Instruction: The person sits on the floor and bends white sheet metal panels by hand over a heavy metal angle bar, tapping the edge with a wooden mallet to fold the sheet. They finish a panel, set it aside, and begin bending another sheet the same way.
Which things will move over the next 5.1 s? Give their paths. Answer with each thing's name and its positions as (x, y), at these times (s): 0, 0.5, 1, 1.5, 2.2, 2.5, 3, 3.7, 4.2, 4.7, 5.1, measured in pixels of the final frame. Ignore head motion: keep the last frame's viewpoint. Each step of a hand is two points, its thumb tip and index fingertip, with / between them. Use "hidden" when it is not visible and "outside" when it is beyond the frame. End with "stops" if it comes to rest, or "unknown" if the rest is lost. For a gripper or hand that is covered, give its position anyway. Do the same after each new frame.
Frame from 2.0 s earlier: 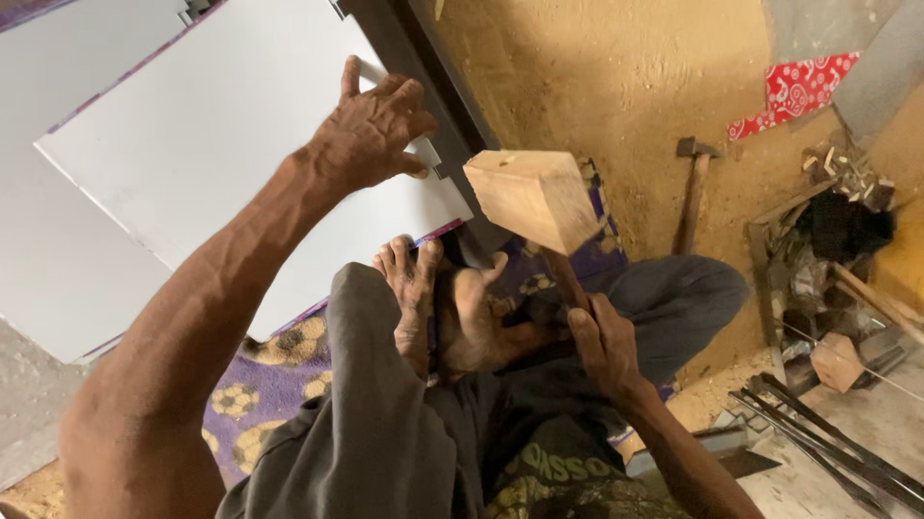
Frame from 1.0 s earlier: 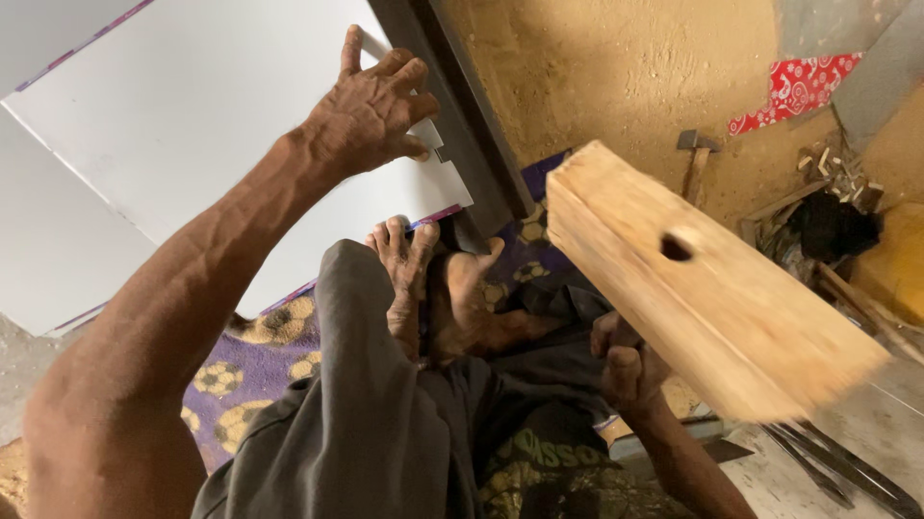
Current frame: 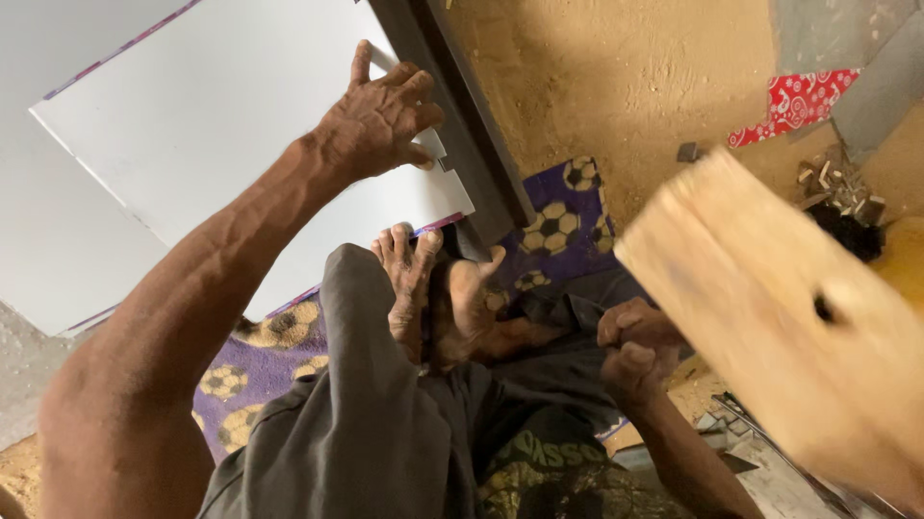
wooden mallet: (787, 317) (515, 183) (687, 196) (787, 239) (529, 182) (581, 171) (691, 119) outside outside outside outside
white sheet metal panel with purple edge: (248, 133) (248, 131) (254, 129) (258, 125) (259, 123) (262, 123) (263, 125) (270, 122) (266, 118) stops
left hand: (428, 166)/(432, 129) (427, 167)/(432, 131) (439, 178)/(436, 111) (438, 179)/(430, 117) (440, 180)/(424, 119) (440, 180)/(425, 118) (445, 177)/(429, 116) outside outside outside outside
right hand: (620, 321)/(609, 303) (585, 293)/(582, 295) (629, 307)/(611, 308) (631, 297)/(610, 288) (594, 262)/(586, 279) (592, 265)/(573, 281) (623, 248)/(596, 258) (531, 100)/(514, 133) (492, 29)/(482, 80) (485, 32)/(478, 82) (517, 12)/(511, 26)

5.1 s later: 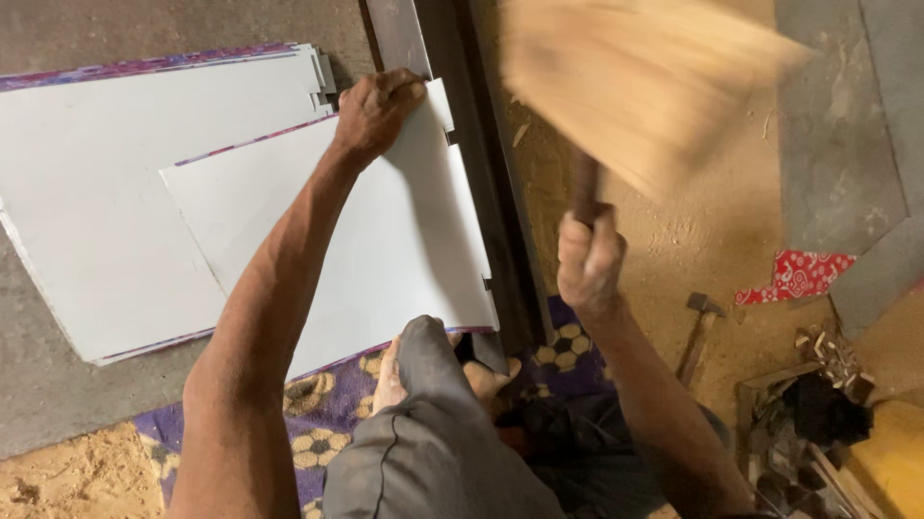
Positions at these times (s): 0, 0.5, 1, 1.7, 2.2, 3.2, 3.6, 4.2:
wooden mallet: (635, 79) (505, 57) (787, 73) (512, 77) (685, 78) (650, 201) (500, 219) (584, 316)
left hand: (423, 81)/(429, 91) (425, 80)/(430, 82) (425, 80)/(427, 89) (427, 84)/(424, 92) (429, 81)/(426, 96) (423, 105)/(416, 81) (437, 106)/(409, 75) (431, 114)/(411, 84)
right hand: (576, 212)/(567, 212) (551, 214)/(553, 226) (612, 225)/(590, 225) (676, 217)/(625, 217) (603, 208)/(566, 221) (612, 304)/(592, 289) (551, 338)/(559, 341) (609, 399)/(590, 375)

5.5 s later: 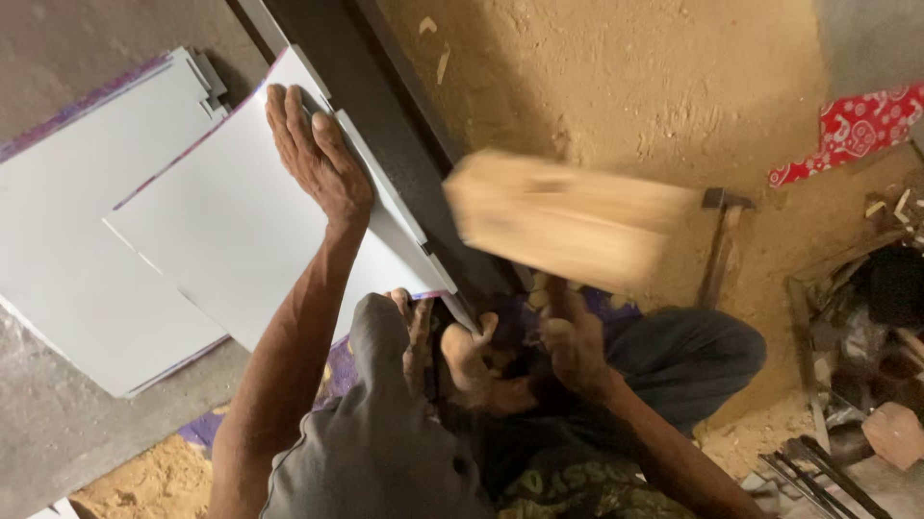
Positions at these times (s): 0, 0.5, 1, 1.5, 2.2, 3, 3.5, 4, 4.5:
wooden mallet: (566, 219) (594, 59) (655, 80) (505, 166) (584, 61) outside (480, 177) (457, 194) (462, 204)
white sheet metal panel with purple edge: (282, 228) (278, 220) (281, 218) (285, 218) (282, 216) (267, 246) (268, 232) (154, 282) (79, 266)
left hand: (318, 122)/(294, 88) (317, 122)/(294, 86) (315, 122)/(295, 87) (316, 125)/(297, 88) (317, 119)/(294, 84) (303, 112)/(274, 74) (407, 236)/(401, 197) (303, 268)/(280, 199) outside
right hand: (548, 315)/(542, 305) (520, 202)/(507, 233) (576, 236)/(548, 251) (552, 289)/(542, 306) (541, 224)/(522, 247) (455, 137)/(459, 172) (511, 308)/(518, 297) (500, 331)/(503, 307) (399, 315)/(418, 246)

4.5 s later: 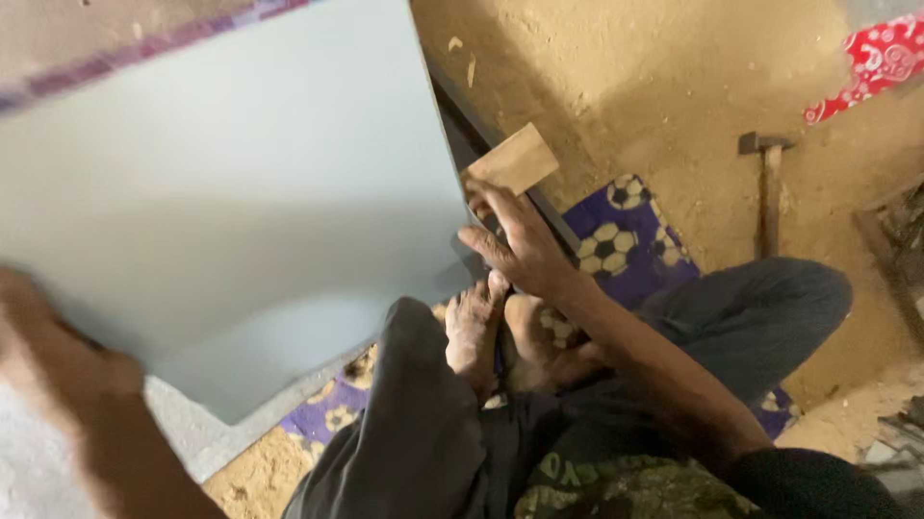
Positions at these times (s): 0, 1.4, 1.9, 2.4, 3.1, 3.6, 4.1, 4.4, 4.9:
wooden mallet: (513, 163) (513, 163) (516, 176) (570, 207) (553, 209) (581, 255) (656, 174) (658, 248) (809, 202)
white sheet metal panel with purple edge: (238, 195) (358, 226) (354, 229) (357, 216) (352, 216) (349, 216) (354, 218) stops
left hand: outside/(35, 270) (474, 254)/(478, 202) (471, 249)/(477, 200) (468, 255)/(471, 201) (470, 253)/(474, 198) (470, 255)/(471, 202) (471, 254)/(467, 202) stops
right hand: (469, 235)/(478, 183) (500, 233)/(502, 227) (563, 292)/(574, 262) (617, 317)/(628, 316) (609, 297)/(607, 324) (611, 325)/(623, 322) (663, 296)/(658, 308) (625, 311)/(630, 318) (676, 312)/(655, 313)

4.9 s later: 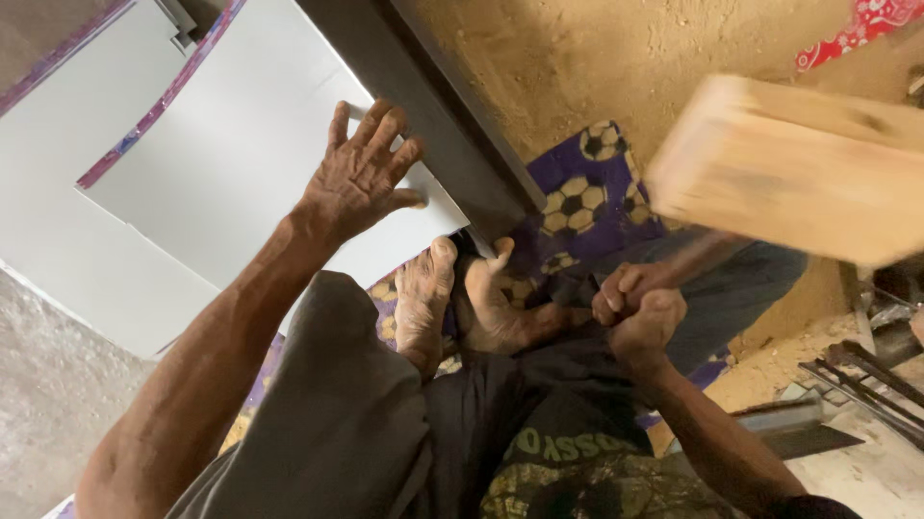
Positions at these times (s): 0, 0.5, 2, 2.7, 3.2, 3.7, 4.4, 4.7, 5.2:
wooden mallet: (794, 170) outside outside outside outside outside (480, 117) (662, 199) (546, 140)
white sheet metal panel with purple edge: (274, 159) (275, 173) (279, 188) (274, 186) (279, 192) (281, 191) (276, 187) (270, 181) (278, 177)
left hand: (424, 205)/(418, 146) (424, 202)/(420, 135) (365, 53)/(352, 66) (367, 53)/(356, 66) (359, 47)/(347, 64) (320, 44)/(289, 6) (315, 53)/(298, 16) (385, 63)/(360, 22) (413, 175)/(400, 105)
right hand: (640, 283)/(617, 280) (826, 278)/(768, 251) (518, 56)/(507, 54) outside/(532, 13) (460, 36)/(473, 84) (507, 99)/(510, 134) (543, 225)/(547, 213) (617, 274)/(602, 233) (583, 249)/(579, 275)

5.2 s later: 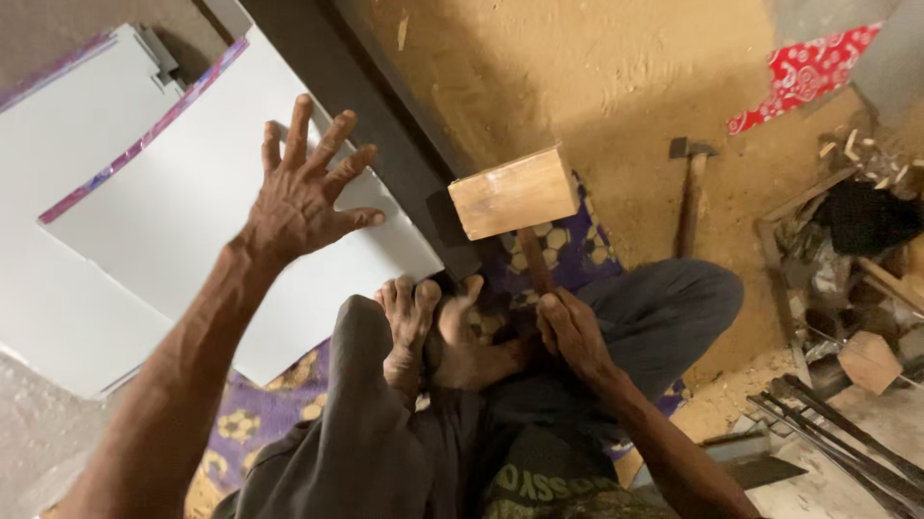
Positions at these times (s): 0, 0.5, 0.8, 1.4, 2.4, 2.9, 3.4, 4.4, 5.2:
wooden mallet: (513, 192) (496, 180) (486, 185) (491, 157) (480, 187) (702, 67) (557, 62) outside (416, 121)
left hand: (385, 218)/(374, 152) (389, 232)/(379, 161) (389, 231)/(380, 161) (390, 227)/(382, 156) (393, 232)/(384, 159) (399, 233)/(334, 124) (399, 232)/(335, 124) (399, 229)/(335, 124) (394, 223)/(393, 176)
right hand: (546, 293)/(543, 318) (541, 285)/(534, 311) (536, 287)/(531, 312) (542, 277)/(534, 267) (527, 290)/(529, 278) (605, 238)/(579, 244) (522, 210)/(504, 218) (552, 121)/(512, 141) (429, 257)/(442, 239)

